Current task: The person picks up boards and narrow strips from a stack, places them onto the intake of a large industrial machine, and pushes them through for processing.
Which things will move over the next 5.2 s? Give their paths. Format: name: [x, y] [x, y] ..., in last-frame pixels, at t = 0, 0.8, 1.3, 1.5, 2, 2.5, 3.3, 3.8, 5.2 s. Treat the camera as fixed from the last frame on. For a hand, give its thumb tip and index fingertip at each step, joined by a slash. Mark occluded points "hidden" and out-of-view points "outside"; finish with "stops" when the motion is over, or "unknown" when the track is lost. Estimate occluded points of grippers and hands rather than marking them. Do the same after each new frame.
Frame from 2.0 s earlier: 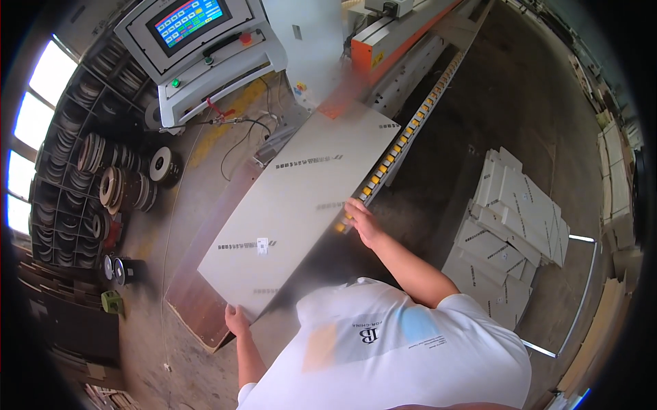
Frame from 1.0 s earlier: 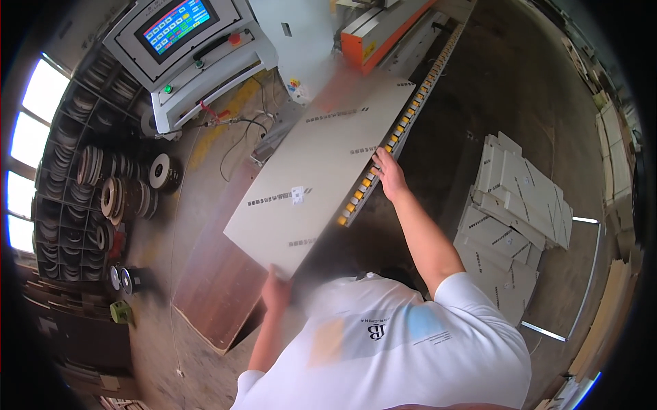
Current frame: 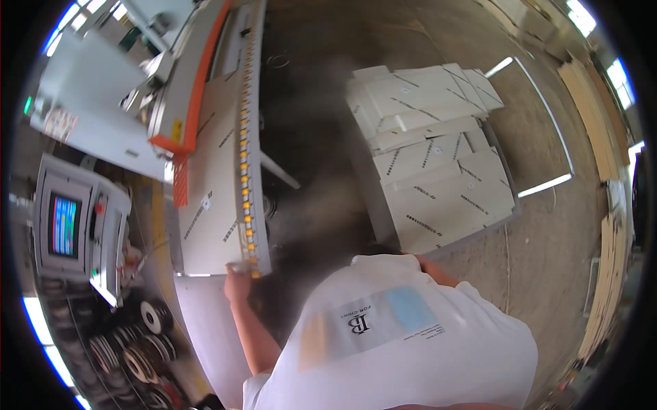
wide beige board: [212, 179] [233, 62] [233, 62] [233, 62] [233, 62] [233, 62] [233, 62] hidden hidden
narrow beige board: [416, 98] [416, 98] [416, 88] [414, 91] [399, 107] [341, 140] [200, 242] [180, 249] [166, 201]
left hand: [248, 270]/[229, 265] [338, 187]/[339, 180] [376, 116]/[373, 122] [386, 121]/[381, 123] [357, 154]/[355, 152] [280, 228]/[280, 217] [218, 316]/[229, 313] [228, 300]/[214, 300] [183, 232]/[178, 232]
right hand: [406, 262]/[408, 262] [413, 240]/[409, 249] [404, 247]/[402, 256] [403, 256]/[399, 265] [412, 199]/[409, 205] [396, 143]/[400, 142] [266, 169]/[263, 174] [232, 184]/[230, 185] [376, 227]/[380, 230]

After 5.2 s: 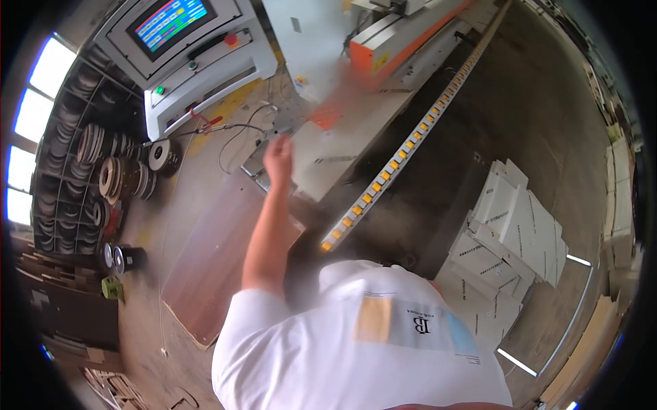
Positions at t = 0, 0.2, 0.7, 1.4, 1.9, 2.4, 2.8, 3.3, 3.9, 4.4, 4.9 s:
air blow gun with hose: [205, 129] [205, 129] [178, 151] [433, 211] [454, 250] [454, 318] [481, 329] [501, 280] [477, 269] [443, 263] [433, 237]
left hand: [291, 147]/[284, 139] [208, 143]/[199, 144] [187, 148]/[184, 151] [435, 221]/[435, 212] [444, 257]/[451, 249] [447, 314]/[449, 314] [479, 324]/[480, 322] [494, 285]/[495, 282] [472, 271]/[474, 267] [441, 267]/[440, 260] [431, 242]/[430, 236]
right hand: [425, 285]/[423, 286] [422, 284]/[421, 284] [422, 299]/[421, 300] [417, 340]/[413, 337] [339, 354]/[340, 353] [341, 341]/[340, 338] [346, 335]/[343, 332] [362, 343]/[360, 339] [368, 348]/[366, 345] [382, 347]/[381, 343] [385, 342]/[382, 339]

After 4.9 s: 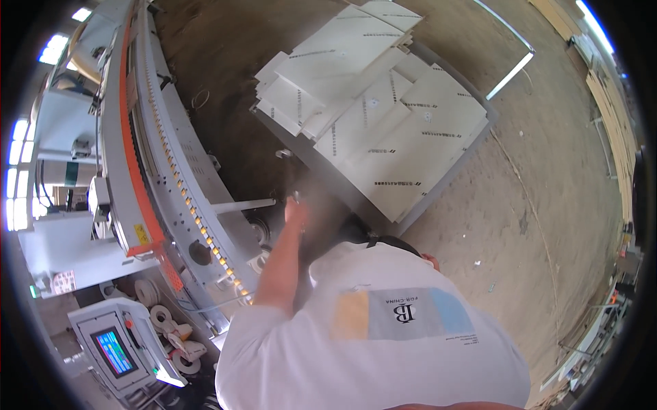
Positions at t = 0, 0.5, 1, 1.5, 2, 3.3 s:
air blow gun with hose: [297, 196] [290, 181] [276, 216] [258, 143] [260, 111] [318, 48]
left hand: [300, 199]/[295, 199] [302, 185]/[299, 187] [281, 218]/[281, 221] [263, 143]/[263, 147] [263, 115]/[262, 119] [321, 53]/[319, 56]
right hand: [419, 253]/[416, 254] [420, 244]/[421, 247] [402, 233]/[405, 237] [380, 211]/[384, 215] [377, 214]/[381, 218] [369, 228]/[370, 234]

